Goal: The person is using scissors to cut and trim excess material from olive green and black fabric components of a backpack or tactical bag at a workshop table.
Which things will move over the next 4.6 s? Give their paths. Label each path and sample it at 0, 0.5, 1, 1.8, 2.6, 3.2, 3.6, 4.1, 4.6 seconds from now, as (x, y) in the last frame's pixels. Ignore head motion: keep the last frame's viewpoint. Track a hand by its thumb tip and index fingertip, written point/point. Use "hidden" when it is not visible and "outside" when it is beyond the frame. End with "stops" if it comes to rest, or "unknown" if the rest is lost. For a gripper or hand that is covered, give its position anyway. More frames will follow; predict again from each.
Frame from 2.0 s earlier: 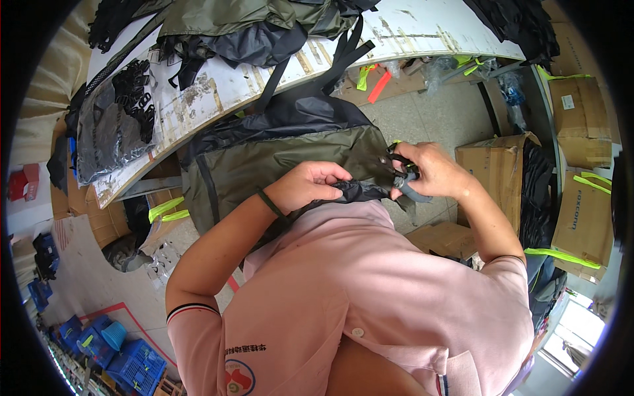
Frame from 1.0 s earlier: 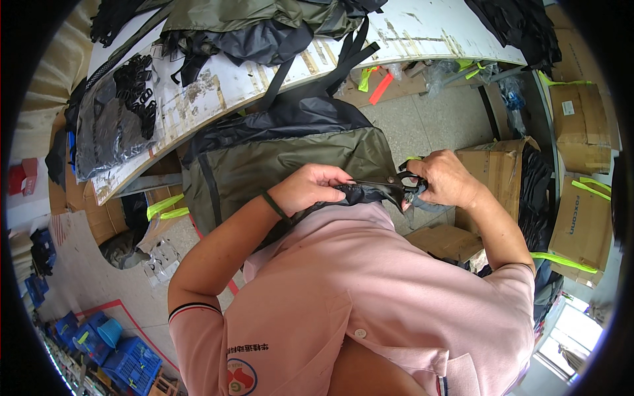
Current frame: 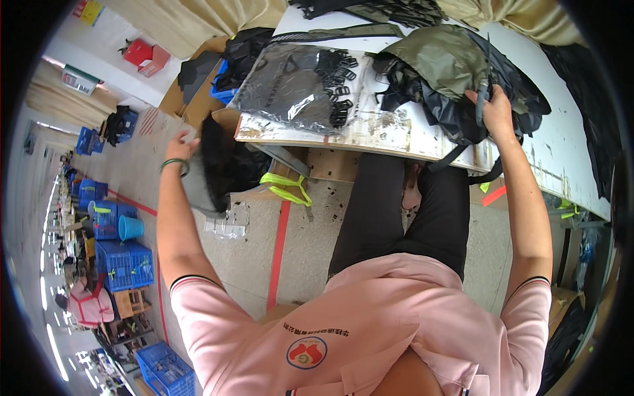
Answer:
scissors with wrapped handles: (486, 84) (478, 85) (582, 168) hidden (496, 267) (465, 206) (517, 208) (504, 196) (417, 203)
olive and black bag panel: (444, 65) (447, 62) (452, 74) (492, 30) (412, 229) (416, 233) (440, 238) (429, 234) (398, 238)
left hand: (195, 139)/(187, 132) (328, 95)/(328, 80) (380, 70)/(374, 39) (402, 48)/(391, 23) (362, 264)/(365, 247) (341, 199)/(336, 189) (357, 201)/(354, 194) (365, 205)/(363, 189) (372, 211)/(370, 198)
right hand: (471, 94)/(486, 94) (469, 93)/(482, 92) (536, 177)/(553, 173) unknown

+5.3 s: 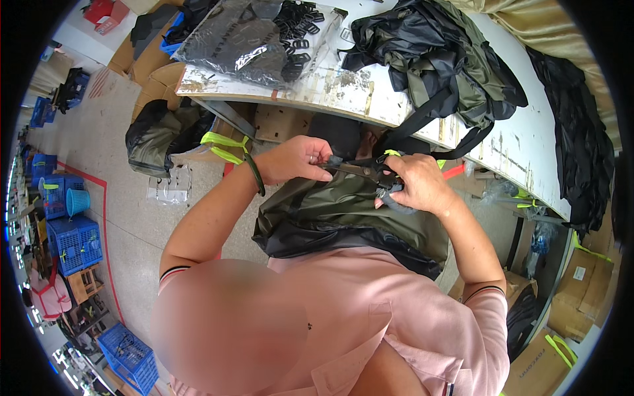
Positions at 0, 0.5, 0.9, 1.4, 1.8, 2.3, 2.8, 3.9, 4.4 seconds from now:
scissors with wrapped handles: (372, 173) (382, 169) (434, 210) (425, 241) (437, 241) (433, 243) (439, 246) (433, 226) (463, 192)
olive and black bag panel: (342, 213) (343, 214) (353, 180) (362, 180) (365, 184) (364, 182) (364, 181) (360, 187) (183, 142)
left hand: (326, 181)/(327, 169) (327, 180)/(326, 168) (322, 117)/(318, 105) (386, 231)/(398, 220) (394, 234)/(398, 233) unknown
right hand: (381, 201)/(397, 173) (388, 198)/(403, 173) (424, 220)/(430, 207) (420, 249)/(422, 237) (429, 254)/(445, 241) (437, 262)/(454, 245) (441, 259)/(452, 247) (424, 238)/(431, 233) (446, 193)/(453, 189)

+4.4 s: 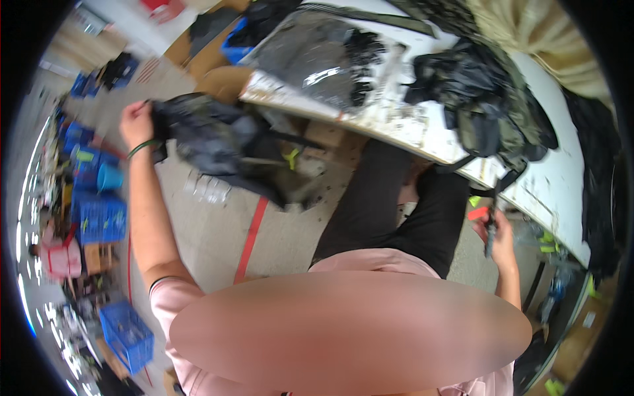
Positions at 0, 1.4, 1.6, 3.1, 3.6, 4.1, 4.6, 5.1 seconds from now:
scissors with wrapped handles: (491, 223) hidden hidden (489, 221) (481, 223) (484, 235) (481, 253) (481, 261)
olive and black bag panel: (233, 148) (208, 142) stops
olive and black bag panel: hidden (547, 30) (520, 13) (408, 234) (409, 236) (402, 241) (412, 247) (412, 249)
left hand: (144, 109)/(141, 109) (447, 56)/(439, 34) (424, 6)/outside (336, 204)/(333, 194) (357, 185)/(356, 178) (445, 240)/(447, 236) (450, 240)/(450, 242) (450, 242)/(450, 245)

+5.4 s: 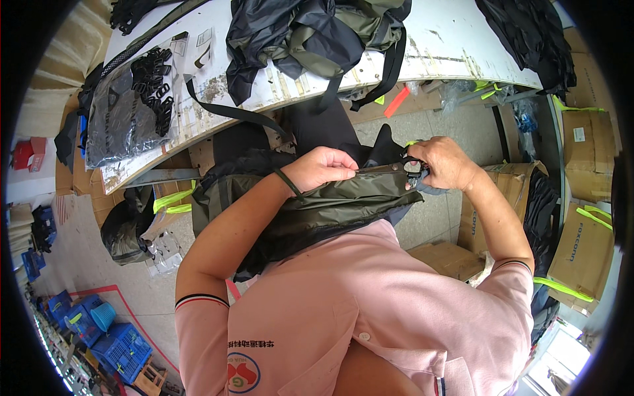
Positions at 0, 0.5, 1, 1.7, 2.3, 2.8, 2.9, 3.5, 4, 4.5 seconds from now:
scissors with wrapped handles: (404, 168) (402, 168) (387, 161) (375, 145) (281, 167) (278, 167) (280, 167) (398, 182) (388, 190) (400, 193)
olive and black bag panel: (317, 206) (318, 206) (294, 212) (283, 202) (269, 220) (267, 222) (268, 223) (301, 180) (297, 174) (294, 175)
left hand: (353, 175)/(358, 175) (354, 173)/(359, 173) (354, 175)/(355, 172) (235, 194)/(228, 182) (234, 199)/(227, 190) (235, 201)/(228, 192) (235, 203)/(228, 193) (279, 186)/(279, 172) (344, 205)/(346, 202) (354, 201)/(357, 196)
right hand: (421, 178)/(422, 161) (424, 175)/(424, 161) (377, 177)/(383, 164) (373, 158)/(379, 143) (300, 177)/(299, 152) (306, 171)/(297, 153) (307, 170)/(301, 152) (390, 196)/(389, 181) (386, 203)/(387, 193) (394, 207)/(405, 189)

